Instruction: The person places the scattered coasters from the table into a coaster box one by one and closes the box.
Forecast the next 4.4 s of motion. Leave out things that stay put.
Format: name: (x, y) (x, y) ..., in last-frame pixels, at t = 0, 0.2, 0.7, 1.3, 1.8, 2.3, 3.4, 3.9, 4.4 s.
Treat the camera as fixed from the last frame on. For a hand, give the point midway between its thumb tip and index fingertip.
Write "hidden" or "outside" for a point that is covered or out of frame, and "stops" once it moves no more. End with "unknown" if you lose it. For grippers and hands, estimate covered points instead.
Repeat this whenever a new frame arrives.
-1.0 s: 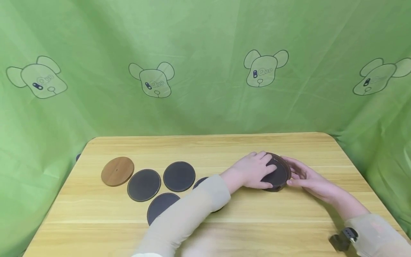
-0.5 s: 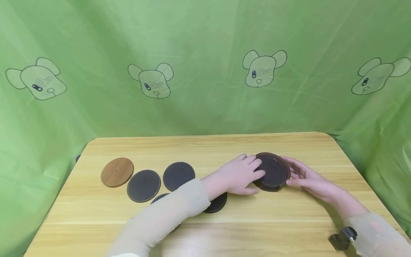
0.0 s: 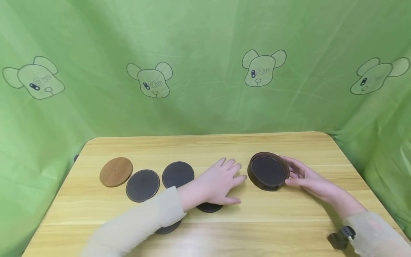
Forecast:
black round coaster: (209, 196) (209, 196) (209, 195) (210, 195) (210, 195) (209, 195) (226, 181) (237, 176) (248, 172)
left hand: (253, 188) (246, 193) (233, 202) (231, 201) (230, 200) (229, 201) (245, 186) (256, 180) (267, 177)

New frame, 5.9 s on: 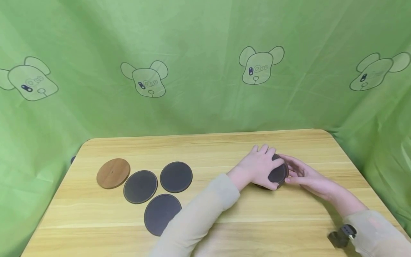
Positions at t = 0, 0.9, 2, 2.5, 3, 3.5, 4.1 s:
left hand: (289, 173) (287, 174) (263, 175) (244, 174) (228, 177) (215, 177) (204, 178)

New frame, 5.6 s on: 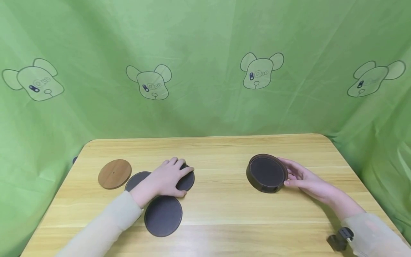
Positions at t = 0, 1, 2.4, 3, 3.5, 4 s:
black round coaster: (179, 178) (201, 171) (240, 167) (257, 166) (265, 169) (268, 172)
left hand: (201, 179) (223, 174) (260, 170) (276, 169) (284, 172) (287, 175)

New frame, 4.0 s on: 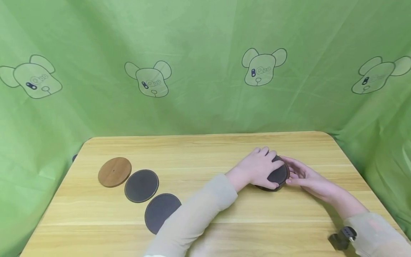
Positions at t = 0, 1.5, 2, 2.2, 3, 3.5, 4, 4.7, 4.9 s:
left hand: (289, 173) (280, 177) (270, 182) (263, 185) (229, 198) (214, 206) (201, 212) (188, 217) (187, 217)

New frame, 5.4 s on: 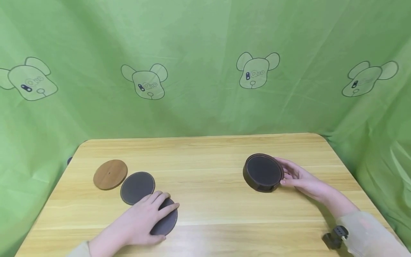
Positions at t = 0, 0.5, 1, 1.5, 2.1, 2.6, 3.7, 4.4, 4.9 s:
black round coaster: (159, 216) (164, 215) (179, 210) (191, 203) (203, 198) (216, 195) (246, 179) (258, 166) (263, 168)
left hand: (182, 217) (187, 218) (201, 214) (213, 208) (225, 203) (238, 199) (268, 184) (278, 172) (283, 173)

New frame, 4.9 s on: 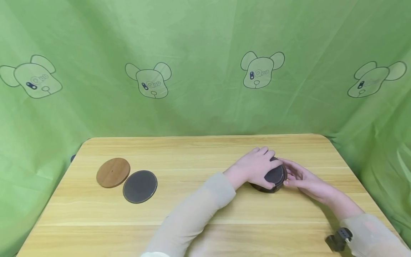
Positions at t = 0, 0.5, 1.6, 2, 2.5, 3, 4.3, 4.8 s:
left hand: (287, 174) (287, 175) (287, 176) (281, 174) (268, 171) (252, 170) (215, 181) (204, 180)

